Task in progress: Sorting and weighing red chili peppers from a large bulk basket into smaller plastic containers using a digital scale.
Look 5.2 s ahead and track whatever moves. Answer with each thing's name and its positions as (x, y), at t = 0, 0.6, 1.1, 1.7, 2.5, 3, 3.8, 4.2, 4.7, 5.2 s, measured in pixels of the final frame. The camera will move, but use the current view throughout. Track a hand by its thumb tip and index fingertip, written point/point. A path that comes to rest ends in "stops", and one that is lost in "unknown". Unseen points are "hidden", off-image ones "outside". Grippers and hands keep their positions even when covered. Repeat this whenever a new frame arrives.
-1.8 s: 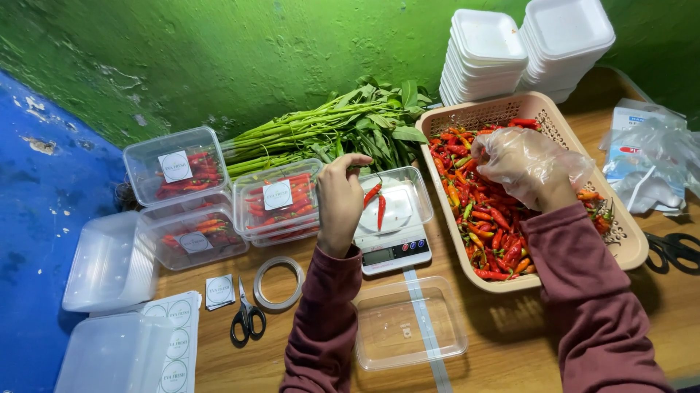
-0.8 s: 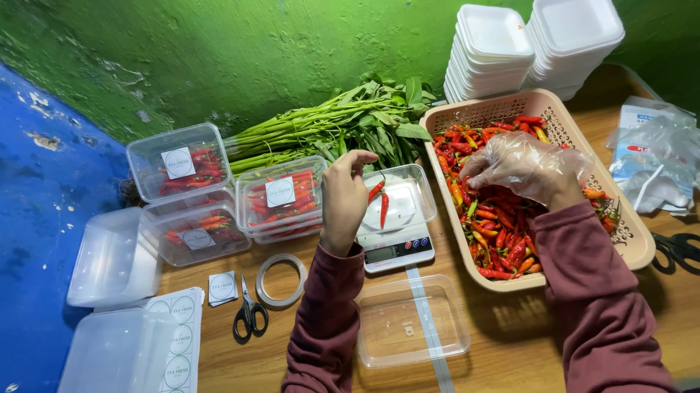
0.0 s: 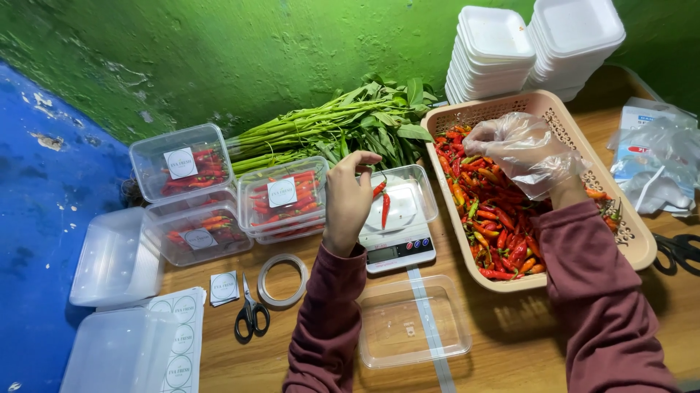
small red chili pepper: hidden (438, 171) (434, 176) (397, 201) stops
left hand: (365, 173)/(382, 161) (429, 186)/(415, 157) (422, 185)/(406, 155) (379, 191)/(370, 172) (413, 186)/(411, 174) (432, 184)/(429, 180) (450, 220)/(454, 203) (427, 192)/(426, 178) (424, 177)/(421, 174) (411, 172)/(407, 177)
right hand: (473, 149)/(466, 148) (442, 165)/(440, 168) (439, 157)/(434, 165) (500, 190)/(471, 173) (465, 166)/(457, 141) (469, 162)/(465, 136) (502, 177)/(503, 169) (473, 158)/(468, 148) (450, 184)/(436, 170) (452, 177)/(443, 155)

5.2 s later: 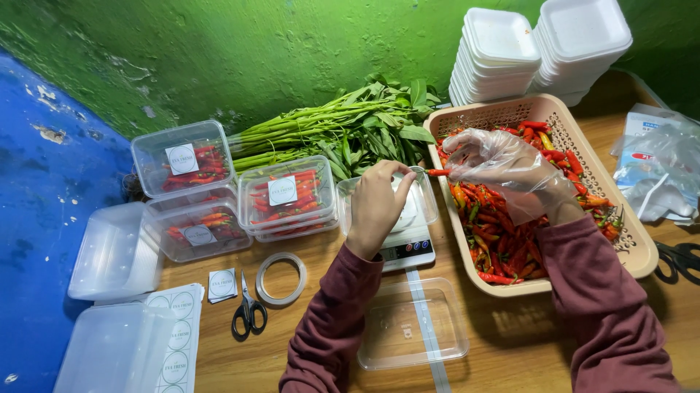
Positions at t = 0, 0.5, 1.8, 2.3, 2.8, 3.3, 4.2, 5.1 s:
orange-red chili pepper with green stem: (437, 172) (380, 188) (391, 212) stops
left hand: (412, 173)/(408, 178) (391, 181)/(388, 185) (369, 168)/(371, 178) (379, 169)/(375, 183) (380, 169)/(375, 183) (380, 169)/(375, 184) (362, 165)/(370, 160) (187, 197)/(216, 204)
right hand: (453, 179)/(445, 156) (450, 174)/(446, 160) (469, 155)/(466, 149) (469, 157)/(465, 151) (472, 158)/(466, 152) (472, 158)/(466, 152) (489, 150)/(484, 146) (565, 135)/(554, 121)

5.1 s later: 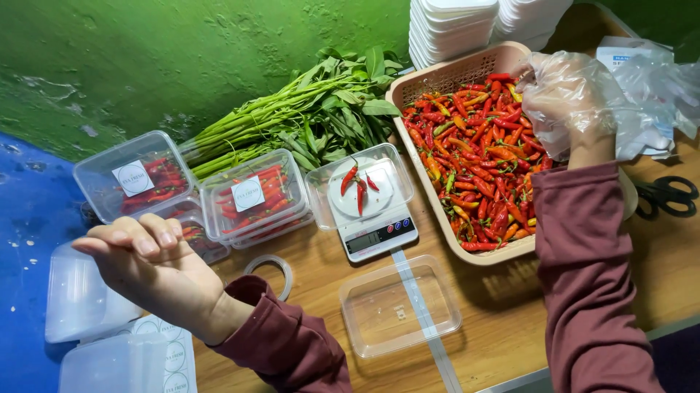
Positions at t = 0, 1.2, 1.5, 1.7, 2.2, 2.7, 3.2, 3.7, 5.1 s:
slender red chili pepper: hidden hidden (438, 75) (396, 104) (365, 154) (365, 159) (366, 158) (361, 158) (342, 199)
left hand: (86, 248)/(132, 245) (159, 214)/(190, 223) (244, 182)/(251, 178) (304, 165)/(298, 156) (351, 161)/(350, 153) (336, 153)/(338, 152) (330, 152)/(336, 153) (325, 151)/(333, 151) (326, 180)/(323, 167)
right hand: (526, 88)/(513, 73) (448, 114)/(457, 95) (442, 92)/(449, 75) (405, 110)/(409, 101) (371, 155)/(369, 152) (411, 157)/(388, 159) (413, 151)/(397, 139) (392, 165)/(375, 143) (446, 111)/(452, 108)

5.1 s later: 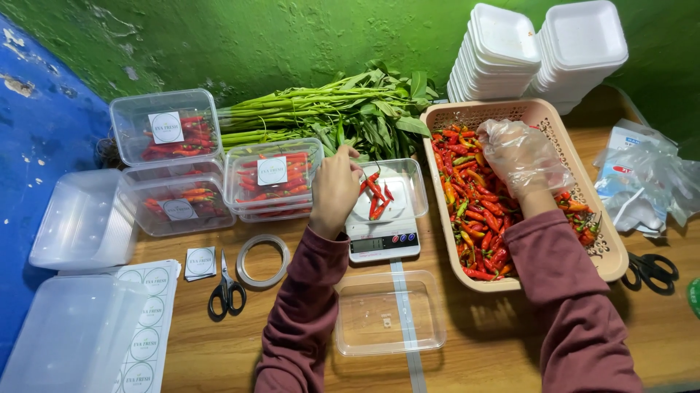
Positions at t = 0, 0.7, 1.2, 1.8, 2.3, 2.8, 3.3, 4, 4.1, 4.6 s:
orange chili pepper with curved stem: hidden hidden hidden (457, 122) (394, 174) (388, 180) stops
left hand: (358, 174)/(358, 162) (357, 162)/(348, 139) (369, 169)/(348, 148) (368, 152)/(357, 143) (367, 148)/(358, 141) (367, 159)/(358, 142) (348, 156)/(349, 137) (310, 234)/(315, 210) (301, 253)/(305, 232) (313, 243)/(323, 234)
right hand: (479, 142)/(485, 141) (450, 156)/(434, 136) (442, 156)/(438, 141) (454, 143)/(453, 120) (412, 177)/(403, 157) (430, 168)/(414, 163) (487, 119)/(494, 117) (489, 145)/(481, 143) (483, 151)/(479, 146) (455, 191)/(462, 192)

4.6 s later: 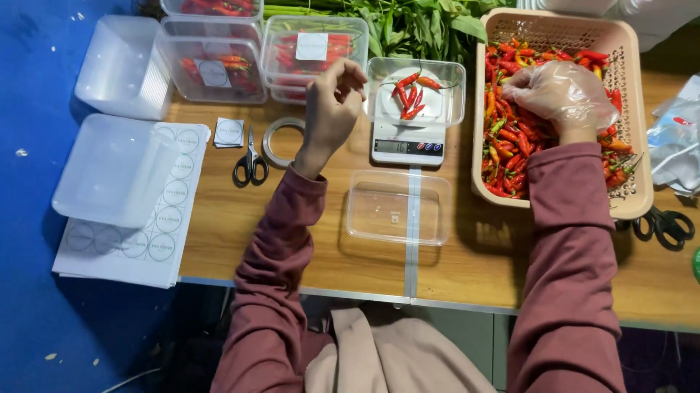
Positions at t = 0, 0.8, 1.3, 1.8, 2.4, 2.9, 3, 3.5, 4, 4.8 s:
long deep-red chili pepper: hidden hidden hidden (535, 51) (426, 96) (415, 67) (401, 73) (390, 67) (389, 61) (424, 92)
left hand: (349, 96)/(362, 86) (343, 140)/(349, 137) (337, 134)/(344, 131) (338, 134)/(346, 131) (416, 68)/(426, 52) (424, 71)/(408, 51) (416, 63)/(390, 46) (380, 40)/(353, 41) (360, 29)/(331, 36) (352, 37)/(334, 23)
right hand: (500, 88)/(507, 94) (544, 84)/(550, 71) (592, 56)/(617, 40) (589, 40)/(620, 17) (466, 55)/(493, 26) (437, 59)/(456, 31) (436, 51)/(442, 40) (382, 76)/(379, 103) (398, 78)/(401, 109) (447, 26)/(460, 53)

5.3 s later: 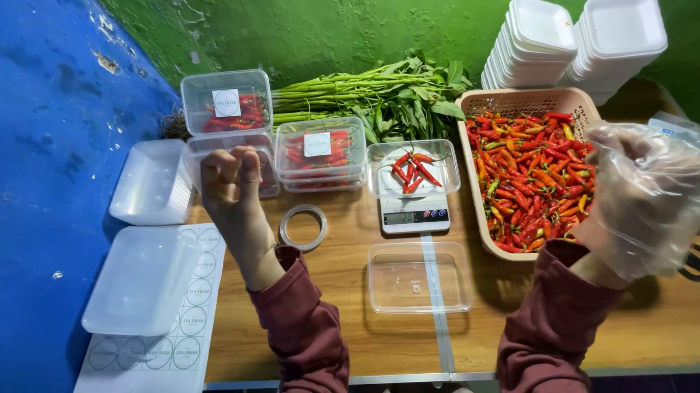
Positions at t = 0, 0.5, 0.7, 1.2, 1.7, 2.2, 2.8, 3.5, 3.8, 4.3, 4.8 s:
short red chili pepper: hidden hidden hidden hidden hidden hidden (472, 125) (410, 161) stops
left hand: (249, 157)/(237, 168) (215, 181)/(199, 193) (209, 185)/(193, 199) (236, 187)/(200, 214) (220, 184)/(203, 170) (214, 200)/(234, 222) (305, 173)/(298, 158) (291, 184)/(285, 174) (267, 189)/(257, 181) (209, 221)/(218, 244) (271, 221)/(287, 244)
right hand: (601, 127)/(609, 140) (668, 154)/(662, 143) (672, 154)/(660, 146) (639, 148)/(640, 156) (560, 144)/(556, 138) (567, 139)/(559, 137) (459, 136)/(475, 95) (416, 170)/(411, 147) (462, 159)/(464, 149) (154, 219)/(164, 257) (309, 188)/(327, 212)

